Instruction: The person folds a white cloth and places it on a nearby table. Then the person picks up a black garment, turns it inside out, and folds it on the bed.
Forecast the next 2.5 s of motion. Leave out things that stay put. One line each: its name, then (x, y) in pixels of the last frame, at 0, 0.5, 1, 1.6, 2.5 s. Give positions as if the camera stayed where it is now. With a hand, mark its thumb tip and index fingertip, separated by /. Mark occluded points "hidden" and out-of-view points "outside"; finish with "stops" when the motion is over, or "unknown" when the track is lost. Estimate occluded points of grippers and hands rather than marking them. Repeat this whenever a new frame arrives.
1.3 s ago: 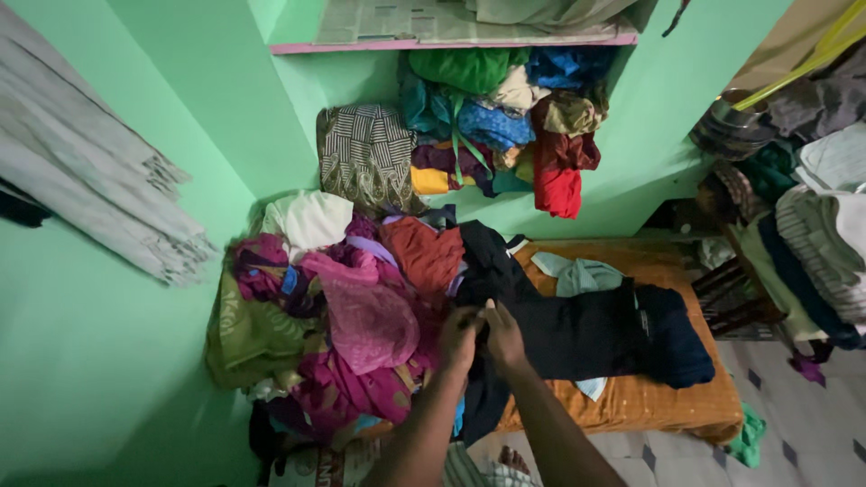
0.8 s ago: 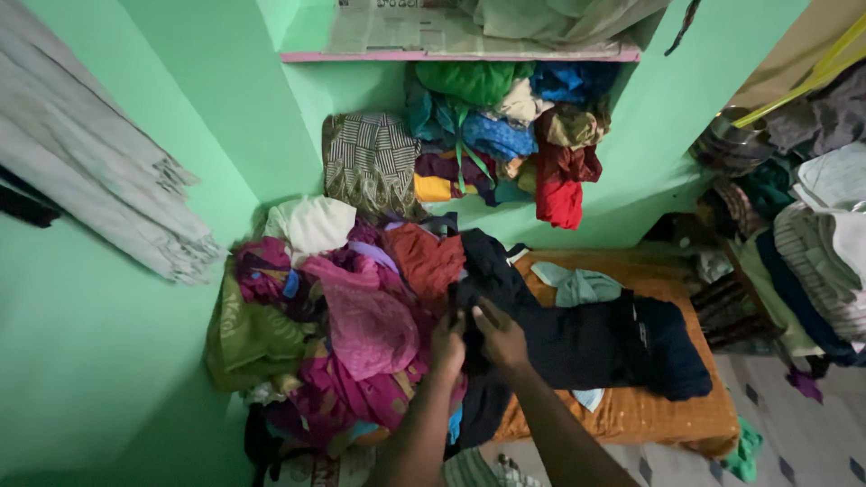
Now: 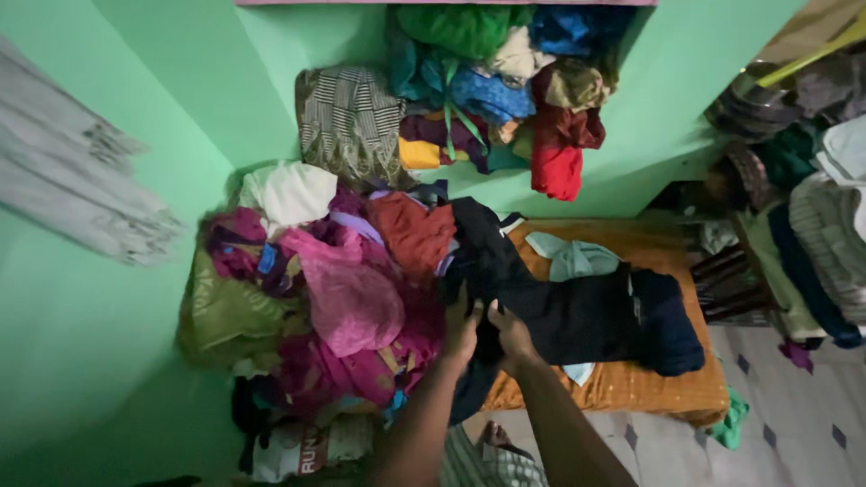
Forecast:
black garment: (484, 318) (504, 308) (529, 325) (541, 329) (549, 318)
left hand: (481, 300)/(467, 281) (487, 303)/(499, 306) (525, 311)/(499, 300) (538, 315)/(504, 297) (513, 285)/(507, 287)
right hand: (492, 300)/(478, 302) (528, 294)/(499, 296) (544, 295)/(518, 308) (556, 295)/(530, 315) (601, 313)/(551, 307)

